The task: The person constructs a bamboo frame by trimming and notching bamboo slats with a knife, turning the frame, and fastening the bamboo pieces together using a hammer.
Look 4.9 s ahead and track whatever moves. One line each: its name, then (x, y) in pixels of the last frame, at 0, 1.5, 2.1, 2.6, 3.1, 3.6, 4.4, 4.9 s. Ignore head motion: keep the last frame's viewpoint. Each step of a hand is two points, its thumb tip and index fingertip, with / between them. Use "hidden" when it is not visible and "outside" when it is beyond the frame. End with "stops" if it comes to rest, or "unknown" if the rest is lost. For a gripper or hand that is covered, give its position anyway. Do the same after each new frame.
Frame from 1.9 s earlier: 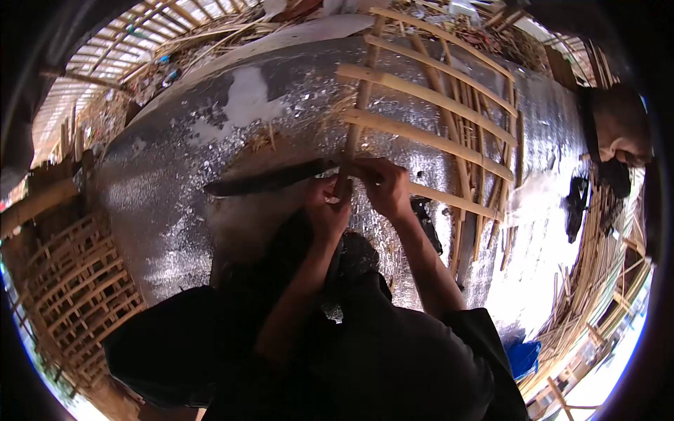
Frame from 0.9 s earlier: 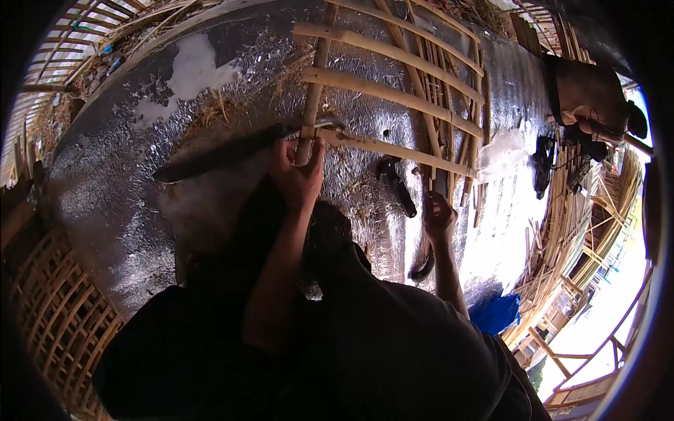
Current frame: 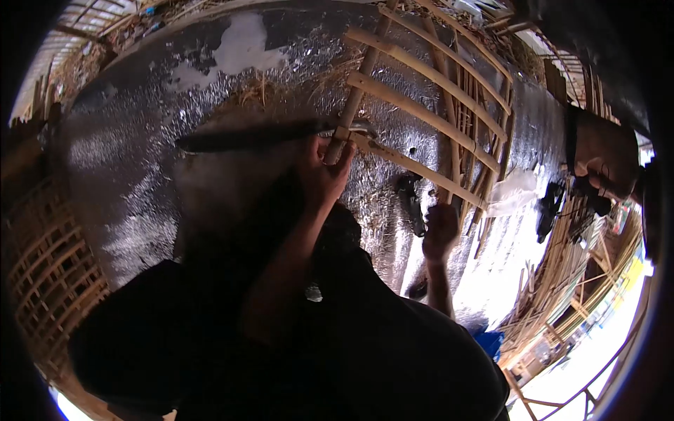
black claw hammer: (412, 203) (412, 203) (412, 203) (412, 203) (410, 200) (385, 183) (396, 147) (360, 123)
left hand: (355, 147)/(334, 150) (340, 138)/(339, 132) (341, 140)/(339, 132) (341, 141)/(339, 133) (344, 138)/(340, 134) (343, 137)/(340, 133) (340, 137)/(337, 134) (340, 134)/(341, 125)
right hand: (431, 212)/(433, 210) (357, 140)/(351, 134) (355, 138)/(351, 131) (351, 139)/(348, 131) (408, 219)/(416, 212) (387, 204)/(390, 198) (381, 168)/(401, 160) (360, 148)/(369, 130)

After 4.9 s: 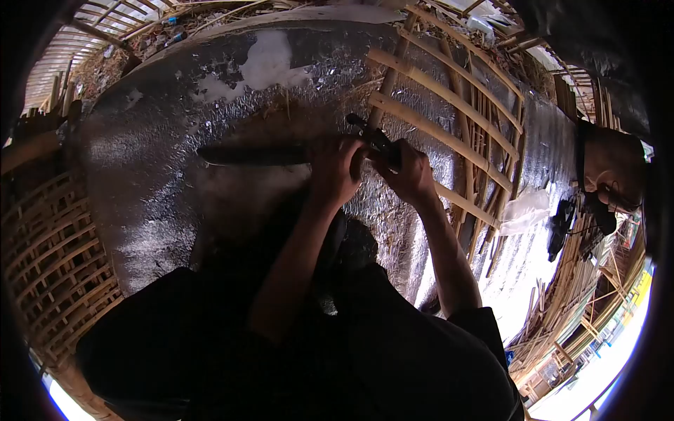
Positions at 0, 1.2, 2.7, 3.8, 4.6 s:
black claw hammer: (380, 142) (389, 126) (421, 180) (385, 182) (395, 149)
left hand: (361, 153)/(362, 143) (362, 161)/(361, 149) (364, 156)/(361, 153) (363, 155)/(357, 156) (362, 176)/(345, 167)
right hand: (379, 166)/(389, 149) (367, 152)/(383, 145) (402, 203)/(415, 184) (390, 195)/(398, 189) (376, 166)/(396, 160)

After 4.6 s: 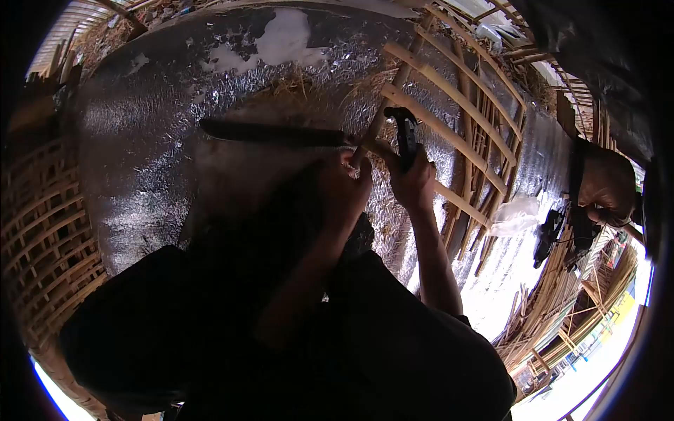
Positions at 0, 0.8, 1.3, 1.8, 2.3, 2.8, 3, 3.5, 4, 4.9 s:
black claw hammer: (405, 137) (412, 132) (413, 160) (461, 162) (394, 162) (462, 180) (420, 154) (419, 166) (436, 152) (400, 156)
left hand: (368, 161)/(353, 150) (397, 190)/(387, 161) (397, 190)/(401, 158) (397, 188)/(402, 158) (395, 191)/(400, 163) (397, 187)/(401, 157) (394, 178)/(398, 149) (395, 186)/(400, 159) stops
right hand: (384, 152)/(404, 149) (414, 149)/(405, 151) (406, 179)/(416, 164) (434, 185)/(442, 177) (396, 184)/(406, 174) (421, 182)/(427, 172) (415, 178)/(415, 173) (407, 182)/(407, 175) (409, 181)/(422, 167) (393, 178)/(398, 165)

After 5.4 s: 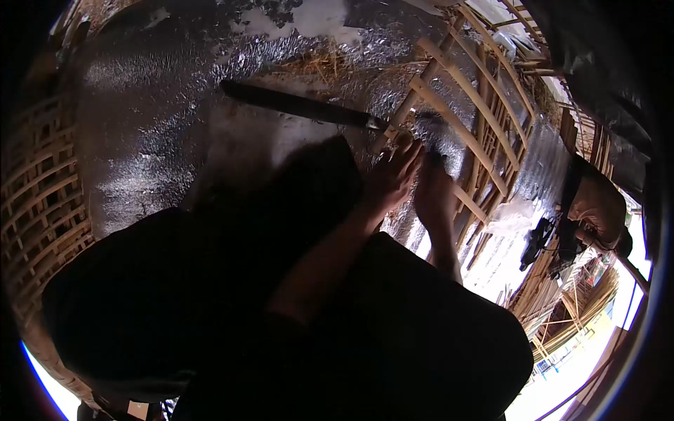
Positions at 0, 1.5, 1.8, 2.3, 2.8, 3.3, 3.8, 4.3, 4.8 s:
bamboo slat frame: (472, 107) (478, 115) (482, 117) (488, 132) (491, 133) (516, 131) outside (374, 38) (367, 36)
black claw hammer: (434, 147) (423, 152) (455, 155) (457, 218) (454, 235) (454, 235) (454, 235) (454, 235) (454, 227)
left hand: (408, 178)/(418, 152) (418, 178)/(426, 151) (413, 179)/(421, 146) (413, 184)/(431, 152) (441, 183)/(456, 151) (531, 156)/(505, 137) unknown
right hand: (421, 161)/(427, 157) (412, 165)/(421, 160) (418, 176)/(423, 161) (432, 225)/(435, 220) (472, 212)/(462, 201) (528, 239)/(522, 218) (439, 212)/(442, 201) (416, 162)/(399, 150) (410, 143)/(416, 134)

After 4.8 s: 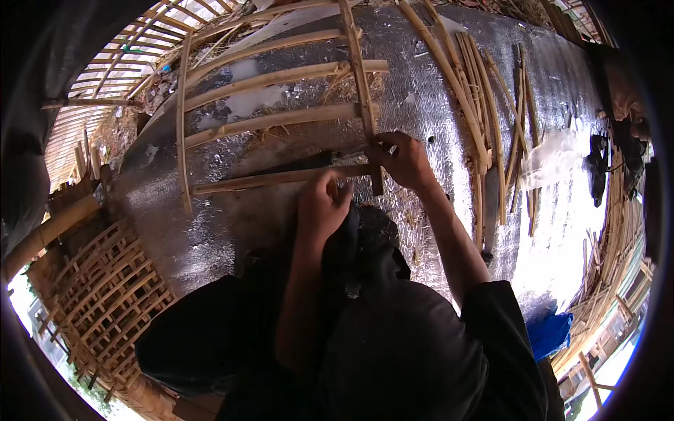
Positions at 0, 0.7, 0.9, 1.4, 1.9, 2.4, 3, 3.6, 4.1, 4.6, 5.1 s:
bamboo slat frame: (274, 93) (269, 88) (266, 87) (264, 88) (265, 89) (265, 91) (265, 91) (263, 92) (257, 86) (258, 91) (258, 97)
black claw hammer: (441, 218) (435, 206) (388, 190) (381, 188) (383, 177) (381, 180) (387, 188) (391, 167) (399, 147) (387, 167) (409, 145)
left hand: (353, 189)/(342, 180) (370, 183)/(349, 145) (368, 188)/(352, 143) (361, 103)/(336, 88) (370, 105)/(344, 96) (371, 105)/(344, 95) (369, 111)/(343, 100) (368, 106)/(340, 95) (359, 93)/(334, 86) (360, 96)/(334, 89) (362, 106)/(337, 100)
right hand: (372, 152)/(378, 138) (432, 214)/(430, 205) (393, 197)/(393, 181) (390, 196)/(387, 179) (391, 186)/(393, 176) (389, 183)/(388, 176) (391, 193)/(390, 182) (391, 172)/(395, 165) (405, 164)/(405, 151) (395, 178)/(396, 160) (411, 159)/(411, 150)

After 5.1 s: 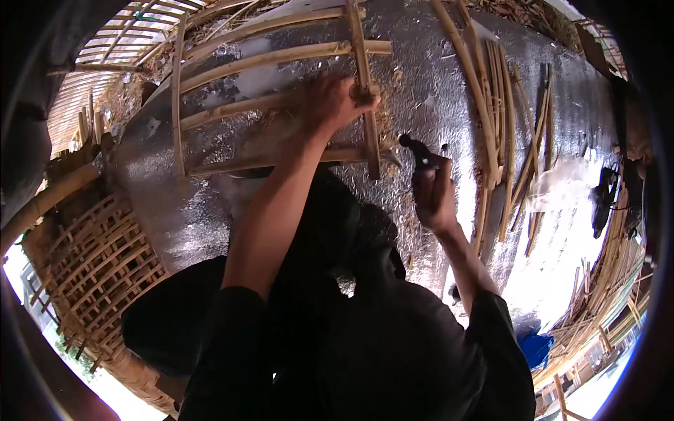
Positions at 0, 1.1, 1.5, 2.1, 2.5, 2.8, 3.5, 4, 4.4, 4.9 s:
bamboo slat frame: (269, 80) (266, 82) (257, 94) (236, 108) (239, 109) (237, 111) (244, 107) stops
black claw hammer: (424, 161) (410, 160) (400, 189) (378, 187) (376, 176) (389, 175) (387, 185) (381, 177) (370, 176) (369, 180)
left hand: (378, 103)/(352, 93) (380, 105)/(354, 94) (371, 108)/(347, 95) (347, 107)/(318, 101) (349, 113)/(321, 106) (349, 112)/(322, 107) (362, 104)/(328, 96) (364, 100)/(333, 91) (363, 103)/(329, 91) (359, 99)/(327, 95)
right hand: (422, 169)/(423, 158) (404, 184)/(414, 162) (395, 208)/(403, 186) (378, 204)/(387, 184) (374, 198)/(385, 170) (382, 183)/(395, 160) (381, 204)/(396, 180) (383, 194)/(391, 166) (379, 202)/(389, 169) (377, 200)/(382, 169)

